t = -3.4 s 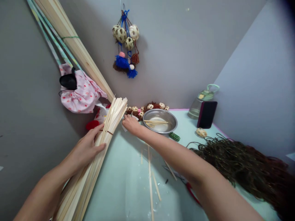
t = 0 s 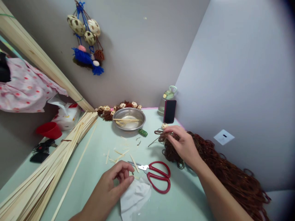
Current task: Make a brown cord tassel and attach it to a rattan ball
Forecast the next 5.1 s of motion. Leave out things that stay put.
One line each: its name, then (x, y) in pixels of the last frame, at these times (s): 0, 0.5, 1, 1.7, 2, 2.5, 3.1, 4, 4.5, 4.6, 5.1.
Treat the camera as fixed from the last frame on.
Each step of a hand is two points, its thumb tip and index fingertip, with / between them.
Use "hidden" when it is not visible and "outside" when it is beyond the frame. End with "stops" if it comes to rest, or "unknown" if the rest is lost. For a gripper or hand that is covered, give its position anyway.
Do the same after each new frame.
white tissue: (136, 196) (136, 196) (142, 157) (140, 147) stops
red-handled scissors: (150, 172) (150, 172) (150, 172) (144, 177) (141, 177) (137, 173) (142, 168) (142, 173) (138, 178) (137, 180) (142, 171)
small brown cord tassel: (165, 136) (125, 169) (40, 147) (98, 147) (97, 148) (106, 153) (116, 158) (117, 161) (112, 156) (113, 157) (124, 166)
left hand: (133, 175)/(133, 173) (128, 171)/(127, 165) (73, 149)/(72, 153) (96, 150)/(95, 153) (98, 150)/(98, 151) (108, 155)/(109, 152) (118, 161)/(117, 162) (120, 164)/(118, 169) (114, 158)/(115, 158) (116, 160)/(117, 158) (126, 169)/(128, 172)
right hand: (167, 134)/(164, 135) (128, 165)/(129, 164) (150, 155)/(145, 151) (157, 186)/(140, 167) (150, 203)/(130, 169) (151, 166)/(125, 175) (152, 161)/(131, 170) (151, 159)/(125, 177) (150, 168)/(128, 189) (148, 170)/(129, 195) (148, 160)/(131, 171)

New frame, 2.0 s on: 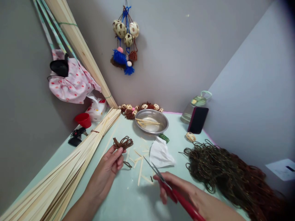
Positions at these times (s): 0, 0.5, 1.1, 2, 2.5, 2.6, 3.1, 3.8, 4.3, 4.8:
red-handled scissors: (171, 192) (167, 184) (171, 180) (171, 185) (170, 191) (169, 194) (172, 184) (170, 190) (170, 194) (164, 194)
small brown cord tassel: (123, 145) (131, 152) (141, 160) (141, 163) (135, 156) (137, 158) (148, 171) (141, 164) (136, 162) (142, 167)
left hand: (125, 148)/(123, 148) (134, 155)/(133, 152) (143, 164)/(141, 165) (145, 168)/(142, 171) (139, 160)/(138, 159) (141, 162)/(140, 160) (151, 175)/(151, 178) (145, 167)/(145, 168) (141, 164)/(137, 170) (140, 172)/(141, 178)
right hand: outside/(156, 177) (184, 182)/(150, 182) (183, 175)/(155, 177) (181, 173)/(149, 183) (185, 185)/(155, 199) (183, 187)/(155, 206) (178, 173)/(156, 179) (177, 178)/(156, 202) (187, 189)/(154, 200) (172, 181)/(148, 199)

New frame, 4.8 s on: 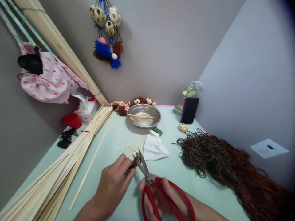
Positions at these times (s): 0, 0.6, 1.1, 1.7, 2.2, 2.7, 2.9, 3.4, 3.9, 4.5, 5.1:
red-handled scissors: (154, 185) (149, 189) (145, 202) (148, 198) stops
small brown cord tassel: (135, 162) (119, 147) (122, 150) (147, 176) (142, 177) (144, 184) (143, 181) (136, 178) (140, 179) (141, 186) (138, 183)
left hand: (132, 167)/(134, 173) (120, 148)/(118, 152) (123, 151)/(119, 156) (148, 186)/(138, 176) (137, 164)/(137, 159) (143, 175)/(142, 169) (145, 173)/(144, 175) (145, 176)/(143, 177) (144, 172)/(142, 176) (144, 170)/(142, 176) (143, 168)/(140, 174)
right hand: (162, 172)/(141, 192) (149, 204)/(149, 189) (147, 181)/(145, 185) (139, 175)/(139, 171) (144, 166)/(146, 165) (142, 170)/(144, 175) (143, 169)/(145, 174) (143, 169)/(149, 179) (143, 169)/(145, 172) (143, 176)/(144, 170) (143, 174)/(144, 165)

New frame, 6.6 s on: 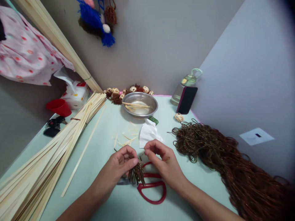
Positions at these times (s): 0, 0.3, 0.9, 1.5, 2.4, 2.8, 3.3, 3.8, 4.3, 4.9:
small brown cord tassel: (136, 173) (136, 172) (135, 171) (136, 172) (136, 170) (137, 169) (140, 166) (136, 163) (133, 164) (138, 171)
left hand: (140, 157)/(136, 160) (142, 160)/(138, 163) (141, 159)/(138, 163) (142, 160)/(140, 164) (139, 157)/(136, 162) (138, 155)/(136, 161) (139, 155)/(138, 158) (138, 154)/(134, 161) (134, 150)/(132, 155) (140, 157)/(139, 161)
right hand: (146, 149)/(145, 152) (141, 156)/(149, 167) (141, 155)/(147, 166) (140, 156)/(144, 166) (139, 161)/(142, 163) (138, 161)/(141, 163) (139, 154)/(142, 158) (139, 159)/(141, 163) (137, 159)/(140, 164) (139, 157)/(141, 161)

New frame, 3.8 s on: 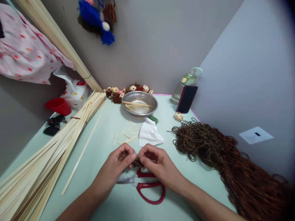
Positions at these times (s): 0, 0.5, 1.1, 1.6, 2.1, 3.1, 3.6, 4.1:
small brown cord tassel: (136, 161) (133, 163) (138, 169) (136, 168) (136, 166) (141, 166) (139, 168) (139, 168)
left hand: (137, 152)/(134, 159) (134, 149)/(132, 154) (140, 155)/(139, 159) (137, 154)/(135, 159) (135, 150)/(134, 156) (142, 157)/(139, 161) stops

